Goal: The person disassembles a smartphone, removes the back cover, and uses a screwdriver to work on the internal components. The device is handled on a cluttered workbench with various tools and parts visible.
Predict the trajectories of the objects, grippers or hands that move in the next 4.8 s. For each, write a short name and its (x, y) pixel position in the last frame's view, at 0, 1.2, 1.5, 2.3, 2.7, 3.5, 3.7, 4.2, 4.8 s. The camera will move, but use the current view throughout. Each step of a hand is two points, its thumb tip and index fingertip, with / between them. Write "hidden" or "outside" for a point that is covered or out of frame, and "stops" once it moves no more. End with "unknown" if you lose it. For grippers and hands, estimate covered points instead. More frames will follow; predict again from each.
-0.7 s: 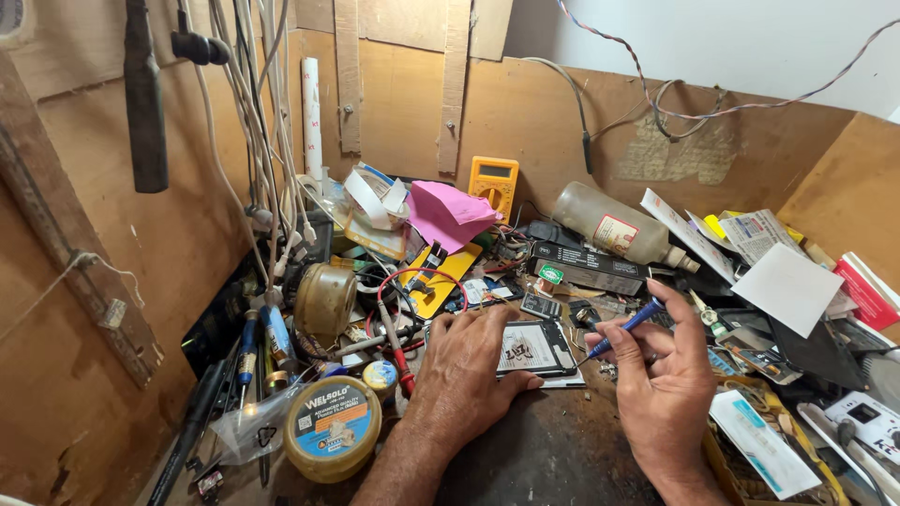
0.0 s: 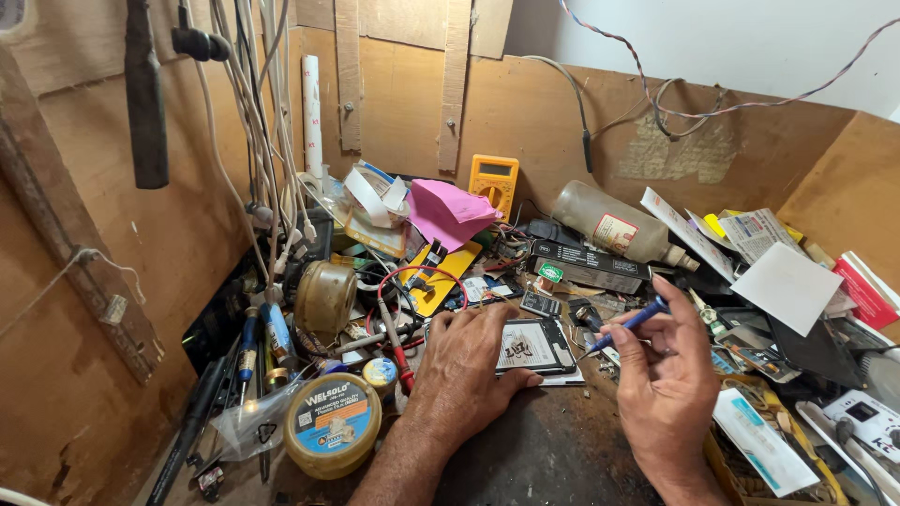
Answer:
blue precision screwdriver: (622, 330) (617, 333) (618, 332) (619, 332) (614, 331) (609, 325) (616, 325) (609, 346) (587, 355)
right hand: (612, 330)/(652, 279) (611, 331)/(649, 282) (612, 331)/(648, 281) (614, 330)/(650, 282) (605, 329)/(641, 282) (603, 325)/(639, 272) (610, 328)/(650, 271) (584, 352)/(590, 348) (580, 362)/(595, 358)

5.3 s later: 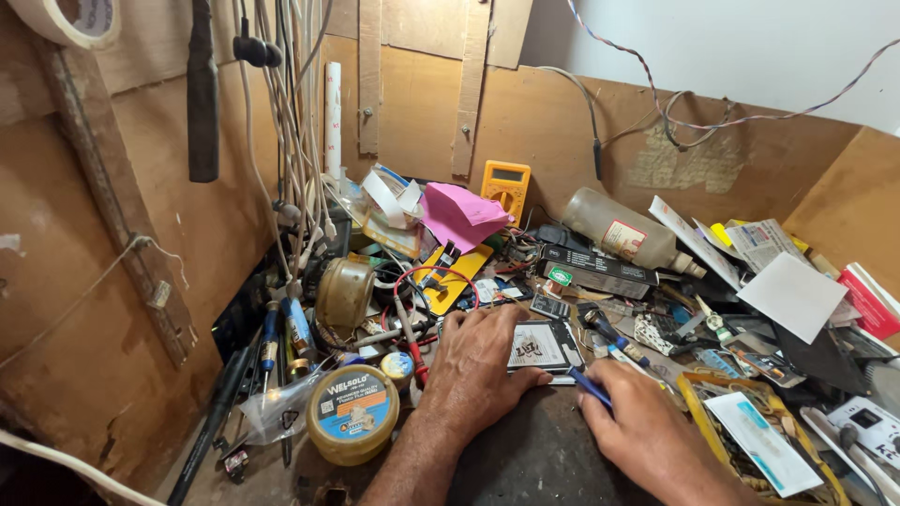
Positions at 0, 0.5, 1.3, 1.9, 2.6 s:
blue precision screwdriver: (591, 388) (615, 349) (623, 310) (621, 313) (615, 308)
right hand: (579, 393)/(591, 382) (607, 367)/(602, 354) (630, 299)/(643, 281) (627, 305)/(650, 273) (616, 299)/(640, 269)

